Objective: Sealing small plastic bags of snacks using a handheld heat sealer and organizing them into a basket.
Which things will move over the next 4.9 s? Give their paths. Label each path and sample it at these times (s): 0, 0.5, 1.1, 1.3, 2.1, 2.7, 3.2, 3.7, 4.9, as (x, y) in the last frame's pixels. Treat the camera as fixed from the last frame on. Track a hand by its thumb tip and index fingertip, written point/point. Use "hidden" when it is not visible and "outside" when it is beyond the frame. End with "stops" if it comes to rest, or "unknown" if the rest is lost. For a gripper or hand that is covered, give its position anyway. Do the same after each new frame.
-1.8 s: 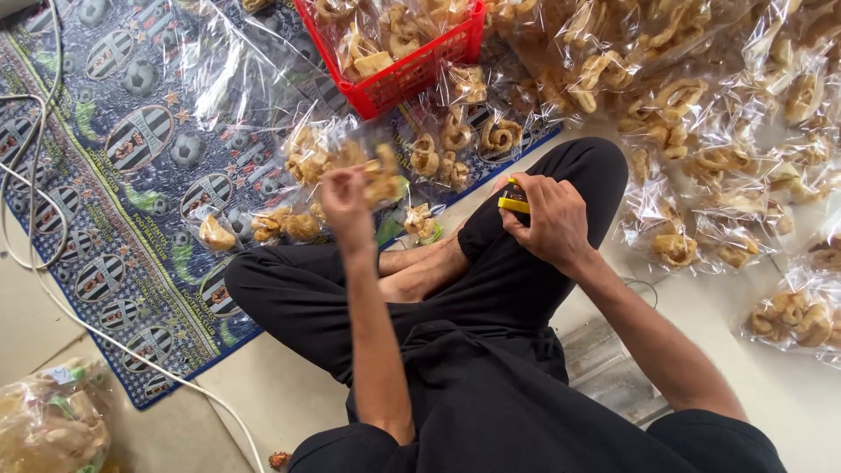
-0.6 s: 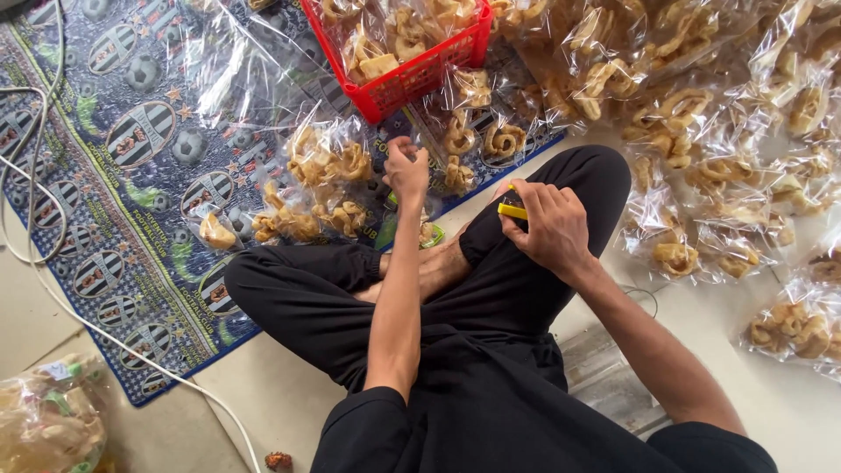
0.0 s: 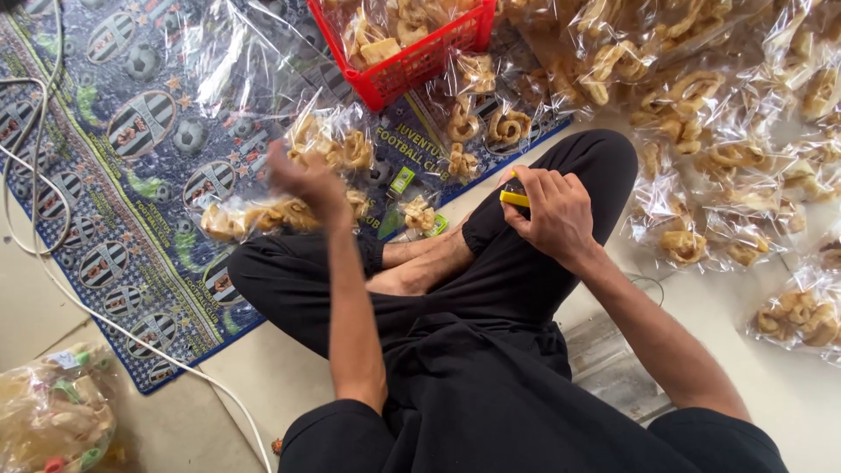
small clear snack bag: (379, 189) (337, 220) (337, 220) (337, 220) (337, 220) hidden hidden hidden hidden
small clear snack bag: (461, 163) (460, 163) (269, 152) (260, 164) (260, 164) (260, 164) (260, 164) (260, 164) hidden
small clear snack bag: (418, 214) (418, 214) (418, 214) (418, 214) (400, 198) (298, 178) (298, 178) hidden hidden
small clear snack bag: (463, 124) (463, 124) (463, 124) (463, 124) (463, 124) (463, 124) (457, 117) (340, 172) (365, 173)
small clear bag with curled snack: (509, 127) (509, 127) (509, 127) (509, 127) (509, 127) (509, 127) (512, 126) (388, 178) (404, 184)
small clear snack bag: (474, 74) (474, 74) (474, 74) (474, 74) (474, 74) (474, 74) (476, 75) (365, 129) hidden
left hand: (309, 154)/(280, 136) (443, 126)/(433, 125) (240, 142)/(238, 143) (215, 171)/(198, 173) (390, 164)/(386, 171) (312, 118)/(299, 132) (507, 137)/(504, 111) (380, 182)/(377, 165) (382, 43)/(377, 41)

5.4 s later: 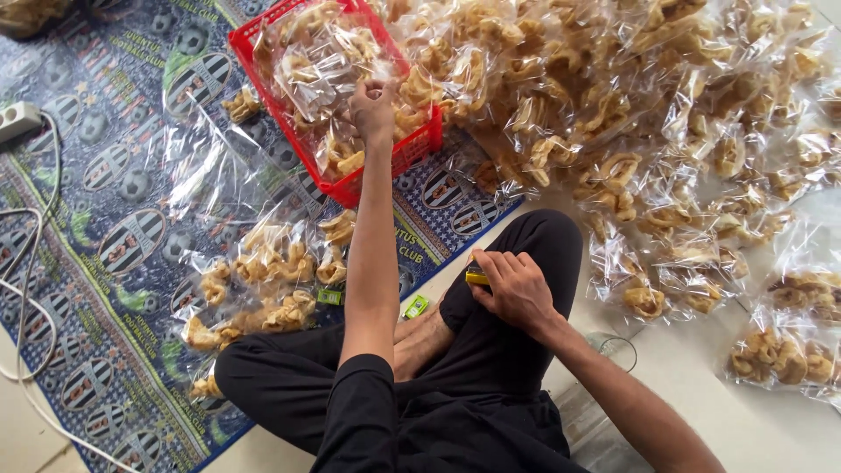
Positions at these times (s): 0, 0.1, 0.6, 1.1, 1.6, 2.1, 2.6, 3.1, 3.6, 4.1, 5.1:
yellow handheld sealer: (478, 276) (477, 274) (535, 266) (584, 261) (599, 275) (603, 276) (572, 289) (585, 289) (578, 291) (601, 305) (573, 324)
small clear bag with chunky snack: (394, 89) (403, 94) (469, 189) (512, 295) (526, 290) (527, 299) (513, 333) (496, 330) (497, 339) (477, 330) (504, 362)
left hand: (391, 83)/(383, 87) (394, 86)/(389, 87) (439, 169)/(444, 177) (540, 295)/(501, 222) (541, 307)/(511, 232) (527, 320)/(518, 253) (468, 266)/(491, 271) (460, 277)/(469, 259) (472, 286)/(479, 282) (458, 285)/(471, 284) (507, 312)/(512, 307)
right hand: (473, 283)/(477, 249) (473, 281)/(477, 247) (514, 246)/(510, 235) (545, 247)/(543, 241) (564, 262)/(563, 255) (578, 258)/(573, 255) (535, 273)/(533, 271) (551, 270)/(547, 268) (536, 287)/(537, 278) (563, 294)/(554, 268) (534, 309)/(531, 304)

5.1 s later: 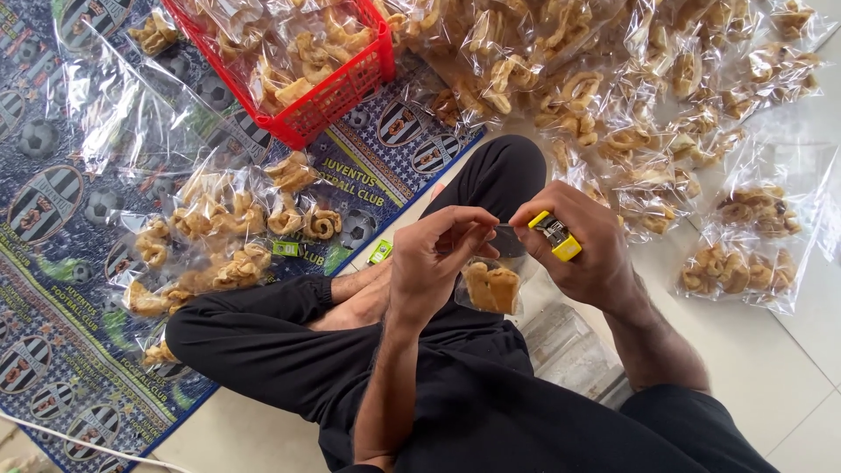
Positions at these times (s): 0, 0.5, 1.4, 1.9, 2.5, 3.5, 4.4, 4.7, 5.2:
yellow handheld sealer: (556, 236) (552, 246) (570, 201) (528, 242) (527, 240) (524, 238) (485, 202) (477, 202) (477, 195)
red plastic basket of snack bags: (282, 46) (282, 46) (282, 46) (282, 46) (282, 46) (282, 46) (282, 46) (282, 46) (299, 33)
small clear bag with chunky snack: (490, 280) (490, 273) (468, 241) (472, 245) (476, 247) (474, 247) (209, 257) (190, 280) (190, 280)
left hand: (492, 229)/(497, 223) (493, 229)/(494, 226) (479, 220)/(474, 215) (491, 226)/(492, 219) (491, 227)/(497, 219) (490, 227)/(497, 223) (187, 217)/(186, 216) (190, 163)/(161, 161) (328, 75)/(328, 77)
right hand: (517, 226)/(514, 221) (520, 234)/(516, 226) (539, 227)/(556, 157) (507, 258)/(512, 211) (509, 250)/(510, 217) (505, 246)/(508, 221) (474, 215)/(483, 178) (462, 201)/(479, 174) (471, 198)/(480, 165)

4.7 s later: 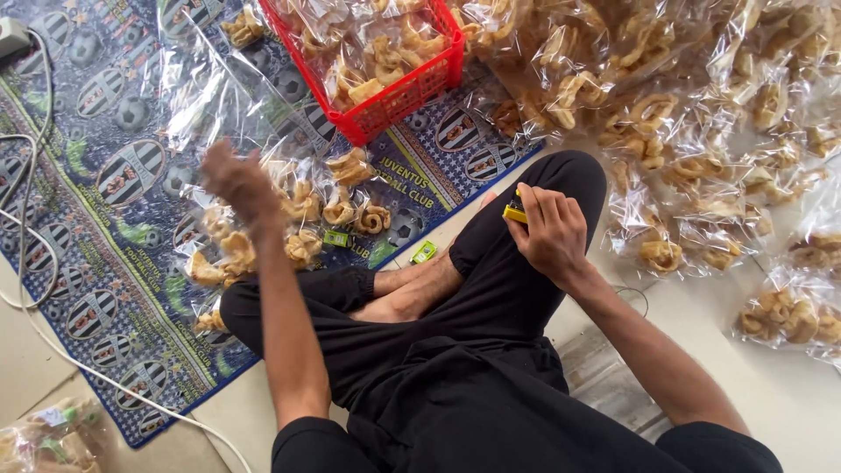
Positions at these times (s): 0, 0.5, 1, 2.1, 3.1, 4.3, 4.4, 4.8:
red plastic basket of snack bags: (364, 46) (369, 35) (383, 57) (413, 104) (404, 117) (393, 120) stops
small clear bag with curled snack: (373, 218) (373, 218) (373, 218) (278, 254) (289, 251) stops
small clear snack bag: (350, 167) (350, 167) hidden (273, 206) stops
small clear snack bag: hidden hidden hidden (418, 184) (418, 184) (392, 214) (411, 214) (429, 230)
left hand: (254, 147)/(230, 142) (386, 77)/(386, 79) (410, 105)/(409, 110) (327, 213)/(326, 214) (432, 227)/(437, 209) (401, 180)/(400, 179) (421, 190)/(421, 191) (428, 204)/(430, 203)
right hand: (502, 208)/(521, 182) (511, 206)/(523, 174) (510, 206)/(521, 175) (505, 201)/(524, 174) (507, 202)/(523, 174) (488, 216)/(501, 183) (482, 212)/(492, 184) (487, 188)/(488, 191)

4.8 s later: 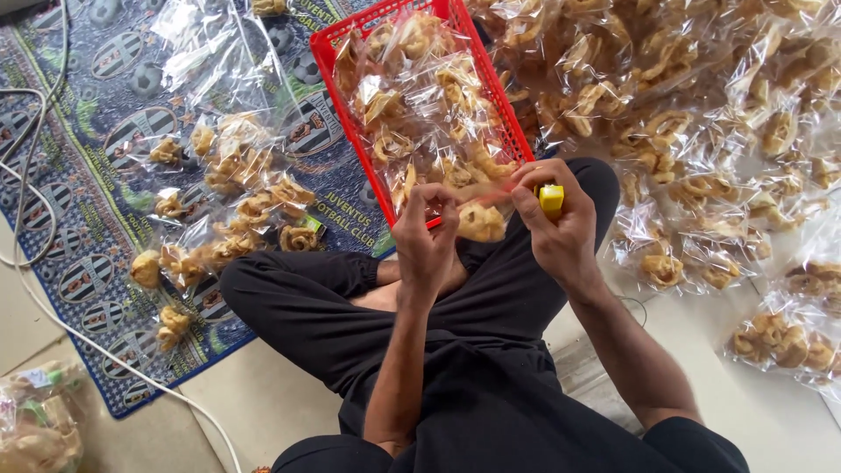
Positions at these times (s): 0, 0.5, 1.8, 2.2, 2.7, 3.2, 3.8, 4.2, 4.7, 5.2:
yellow handheld sealer: (551, 200) (551, 211) (537, 229) (540, 232) (572, 230) (564, 254) (549, 264) (545, 258) (545, 254) (538, 233)
small clear snack bag: (481, 218) (499, 250) (493, 258) (489, 254) (482, 241) (550, 229) (552, 239) (547, 238) (552, 240) (452, 191)
left hand: (452, 199)/(454, 198) (470, 203)/(472, 196) (480, 218)/(480, 216) (476, 220)/(475, 208) (482, 224)/(485, 217) (497, 233)/(502, 228) (517, 243)/(527, 238) (516, 241)/(528, 240) (517, 240)/(524, 239) (420, 180)/(422, 177)
right hand: (516, 186)/(515, 190) (514, 203)/(509, 206) (504, 222)/(498, 218) (503, 223)/(496, 216) (561, 225)/(548, 184) (530, 272)/(540, 225) (523, 280)/(528, 235) (522, 271)/(526, 236) (524, 263)/(527, 241) (518, 233)/(533, 199)

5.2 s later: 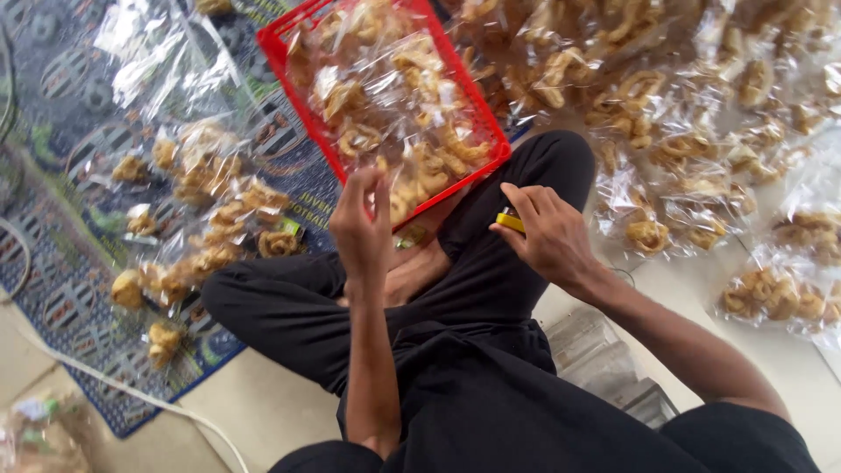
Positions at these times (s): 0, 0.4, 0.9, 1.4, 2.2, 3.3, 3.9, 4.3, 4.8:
bunch of clear snack bags: (223, 230) (223, 230) (216, 235) (219, 179) (611, 89) hidden hidden hidden hidden
bunch of clear snack bags: (205, 168) (205, 168) (205, 168) (205, 168) (205, 168) (239, 187) (405, 21) (589, 54) (589, 54)
left hand: (383, 180)/(385, 176) (497, 79)/(480, 33) (272, 206)/(205, 195) (249, 194)/(212, 189) (577, 80)/(576, 9) (250, 184)/(240, 185) (386, 18)/outside outside (213, 166)/(181, 151)
right hand: (491, 221)/(503, 186) (487, 219)/(487, 204) (479, 219)/(492, 199) (481, 221)/(494, 203) (492, 221)/(492, 207) (483, 231)/(493, 214) (494, 221)/(496, 208) stops

